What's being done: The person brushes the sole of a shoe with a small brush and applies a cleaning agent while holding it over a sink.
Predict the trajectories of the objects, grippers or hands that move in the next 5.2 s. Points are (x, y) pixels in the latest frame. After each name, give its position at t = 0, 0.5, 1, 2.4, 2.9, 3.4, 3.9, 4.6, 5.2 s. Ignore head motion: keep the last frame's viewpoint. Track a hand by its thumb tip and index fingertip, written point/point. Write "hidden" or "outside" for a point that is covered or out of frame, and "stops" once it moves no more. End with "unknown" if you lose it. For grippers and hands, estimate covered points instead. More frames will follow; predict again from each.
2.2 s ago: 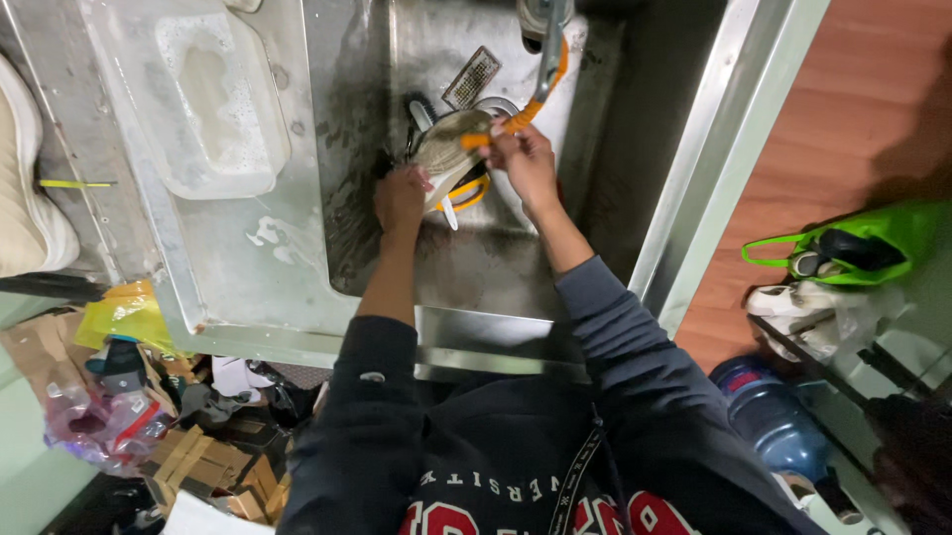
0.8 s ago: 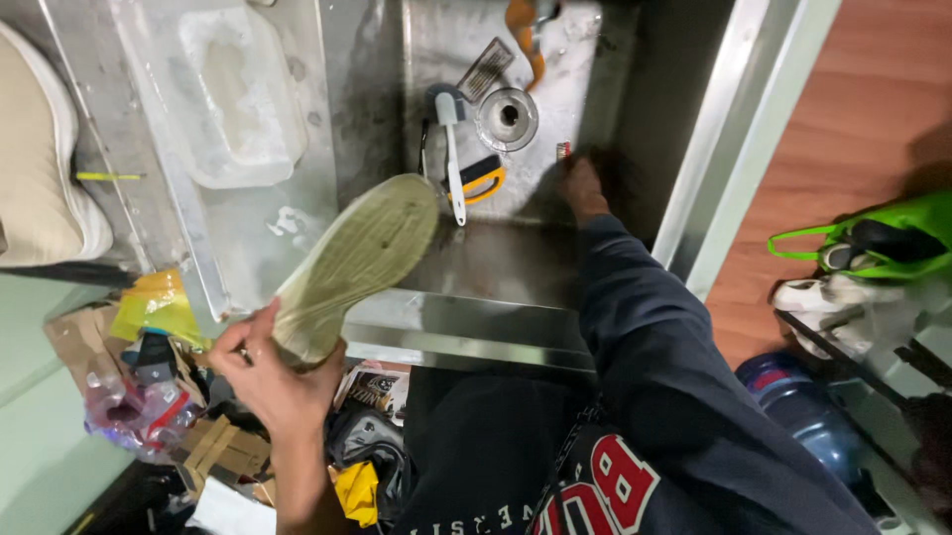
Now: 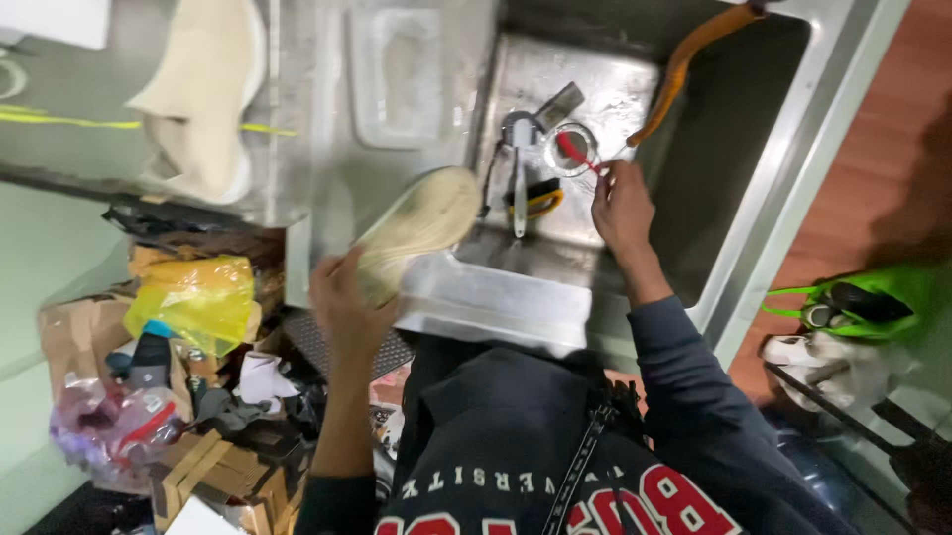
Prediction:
beige slip-on shoe: (416, 230) (451, 230) (500, 219) (501, 216) (509, 214) stops
red toothbrush: (586, 159) hidden hidden (526, 233) (529, 230) (539, 220) (537, 222) (561, 238) (540, 232)
left hand: (395, 292)/(360, 246) (422, 268)/(399, 213) (470, 254)/(448, 201) (471, 263)/(453, 209) (478, 260)/(464, 200) (477, 260)/(466, 198) (473, 262)/(461, 203) (475, 260)/(450, 206) (469, 258)/(446, 217)

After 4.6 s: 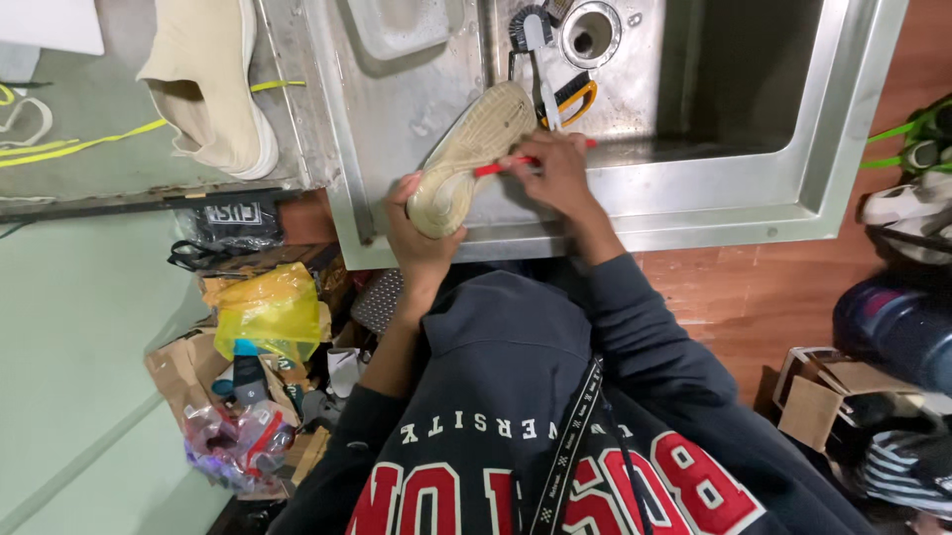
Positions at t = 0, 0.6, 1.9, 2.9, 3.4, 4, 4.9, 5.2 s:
red toothbrush: (524, 159) (501, 166) (483, 166) (496, 130) (511, 141) (537, 147) (520, 168) (517, 158)
left hand: (460, 221)/(410, 179) (452, 225)/(411, 191) (457, 226)/(414, 191) (463, 223)/(425, 192) (453, 221)/(409, 187) (456, 224)/(409, 189) (462, 220)/(394, 191) (460, 215)/(394, 190)
right hand: (504, 162)/(514, 167) (487, 165)/(490, 171) (466, 165)/(475, 172) (477, 123)/(485, 140) (493, 138)/(506, 150) (521, 146)/(530, 154) (497, 166)/(510, 178) (496, 168)/(514, 171)

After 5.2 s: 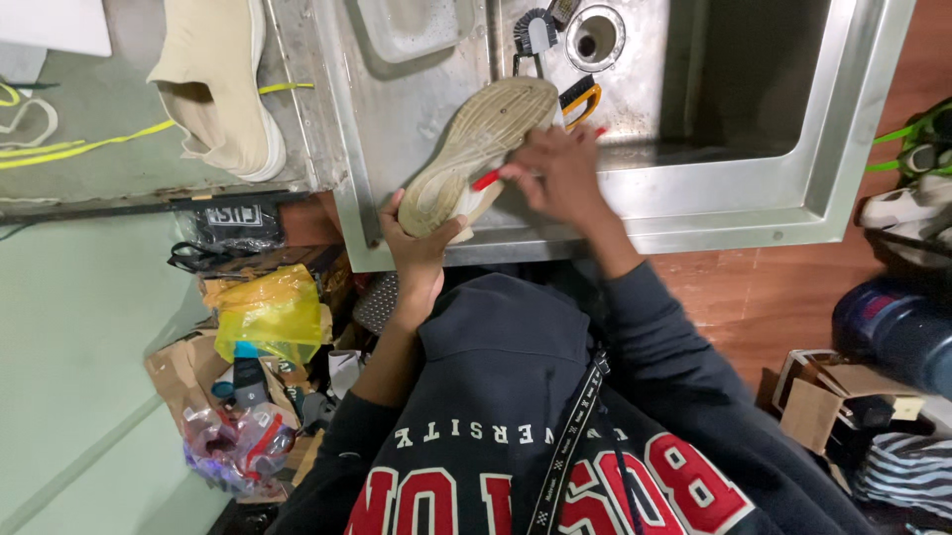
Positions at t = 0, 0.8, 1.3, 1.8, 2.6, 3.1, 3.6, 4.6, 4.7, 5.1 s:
beige slip-on shoe: (474, 155) (472, 147) (469, 144) (467, 151) (462, 152) (453, 163) (452, 164) (443, 159) (447, 162) (452, 162)
red toothbrush: (524, 162) (504, 168) (506, 175) (529, 161) (520, 166) (528, 155) (475, 192) (479, 206) (493, 179) (467, 202)
left hand: (465, 218)/(398, 193) (476, 216)/(403, 195) (477, 211)/(403, 195) (480, 211)/(399, 191) (472, 211)/(402, 188) (460, 227)/(389, 200) (459, 218)/(391, 192) (446, 224)/(375, 185) (446, 225)/(383, 183) (448, 226)/(398, 182)
right hand: (502, 172)/(520, 175) (483, 164)/(493, 174) (484, 166)/(492, 182) (515, 149)/(520, 158) (500, 161)/(507, 171) (512, 152)/(514, 156) (447, 204)/(457, 213) (453, 217)/(469, 224) (472, 179)/(485, 192) (436, 211)/(452, 221)

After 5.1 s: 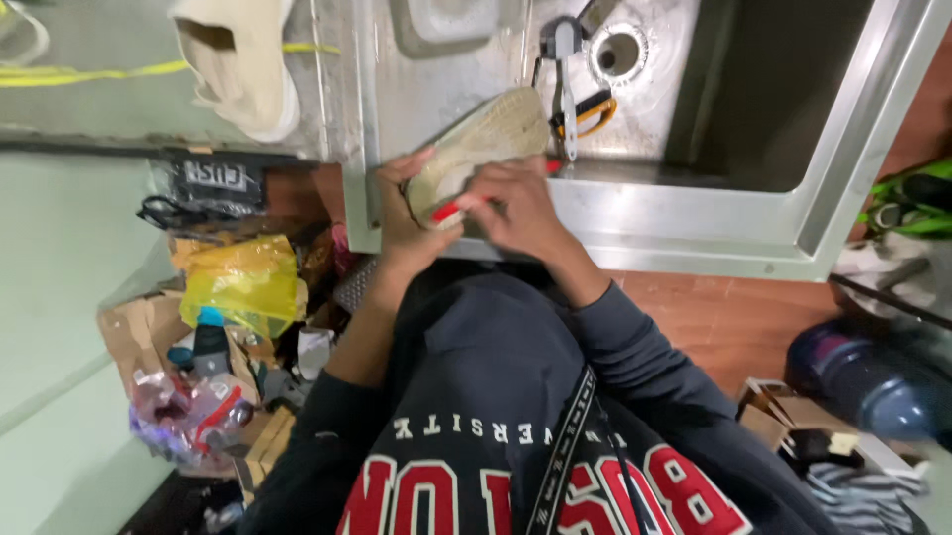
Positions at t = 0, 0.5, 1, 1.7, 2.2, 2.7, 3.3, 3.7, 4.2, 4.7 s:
beige slip-on shoe: (473, 152) (475, 154) (474, 167) (466, 167) (464, 168) (466, 159) (467, 150) (500, 133) (491, 167) (410, 165)
red toothbrush: (485, 195) (499, 160) (513, 166) (484, 165) (488, 155) (487, 171) (506, 142) (522, 177) (626, 115) (583, 60)
left hand: (459, 216)/(416, 164) (460, 220)/(417, 166) (462, 216)/(418, 165) (460, 210)/(403, 166) (457, 214)/(403, 166) (463, 206)/(400, 159) (459, 198)/(401, 155) (488, 181)/(432, 136) (482, 214)/(423, 126) (433, 210)/(360, 128)
right hand: (453, 199)/(466, 211) (474, 159)/(484, 174) (493, 157)/(499, 170) (463, 168)/(474, 174) (468, 159)/(481, 170) (455, 186)/(471, 198) (484, 144)/(498, 161) (486, 174)/(505, 190) (620, 107)/(617, 121) (611, 70)/(596, 49)

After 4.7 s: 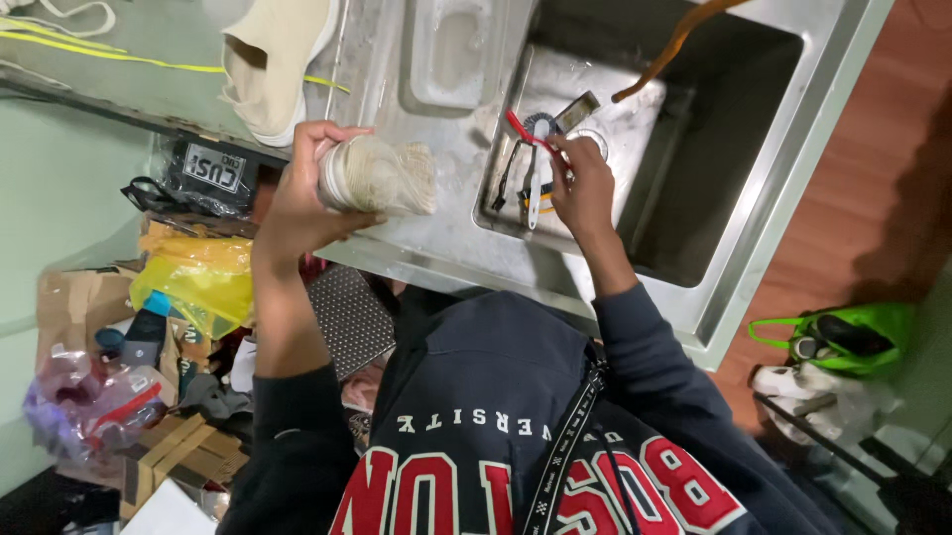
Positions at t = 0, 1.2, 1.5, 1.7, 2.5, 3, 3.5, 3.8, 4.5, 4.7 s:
beige slip-on shoe: (376, 177) (437, 224) (446, 225) (444, 225) stops
red toothbrush: (538, 144) (541, 199) (529, 242) (520, 230) (506, 223) (517, 216) (524, 209) (517, 221) (526, 222) (511, 244)
left hand: (386, 216)/(344, 139) (474, 238)/(459, 230) (489, 240)/(476, 237) (487, 236)/(466, 233) (481, 238)/(454, 228) (478, 240)/(440, 211) (473, 243)/(439, 221) (477, 247)/(442, 226) (478, 245)/(443, 222) (484, 264)/(444, 222)
right hand: (559, 157)/(549, 139) (525, 204)/(525, 204) (486, 259)/(505, 254) (480, 252)/(498, 247) (464, 245)/(477, 246) (474, 239)/(487, 239) (479, 228)/(507, 230) (475, 244)/(504, 248) (481, 246)/(501, 247) (461, 278)/(486, 272)

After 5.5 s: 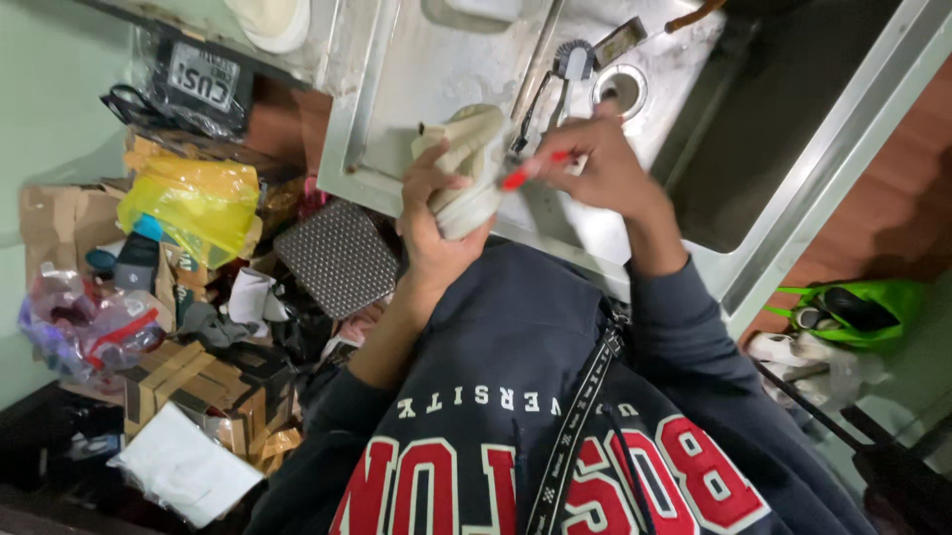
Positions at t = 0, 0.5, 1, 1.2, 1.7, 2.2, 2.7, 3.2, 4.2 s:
red toothbrush: (553, 160) (528, 200) (513, 224) (536, 193) (544, 183) (517, 218) (528, 183) (520, 193) (523, 183)
left hand: (494, 187)/(452, 173) (496, 215)/(459, 208) (493, 223)/(457, 214) (499, 218)/(463, 217) (500, 218)/(463, 213) (500, 218)/(456, 208) (483, 209)/(438, 217) (465, 224)/(429, 219) (479, 235)/(445, 237)
right hand: (518, 174)/(533, 177) (488, 220)/(504, 223) (469, 251)/(499, 248) (494, 208)/(515, 216) (506, 200)/(527, 202) (476, 241)/(502, 243) (504, 185)/(511, 198) (493, 194)/(497, 202) (493, 182)/(498, 188)

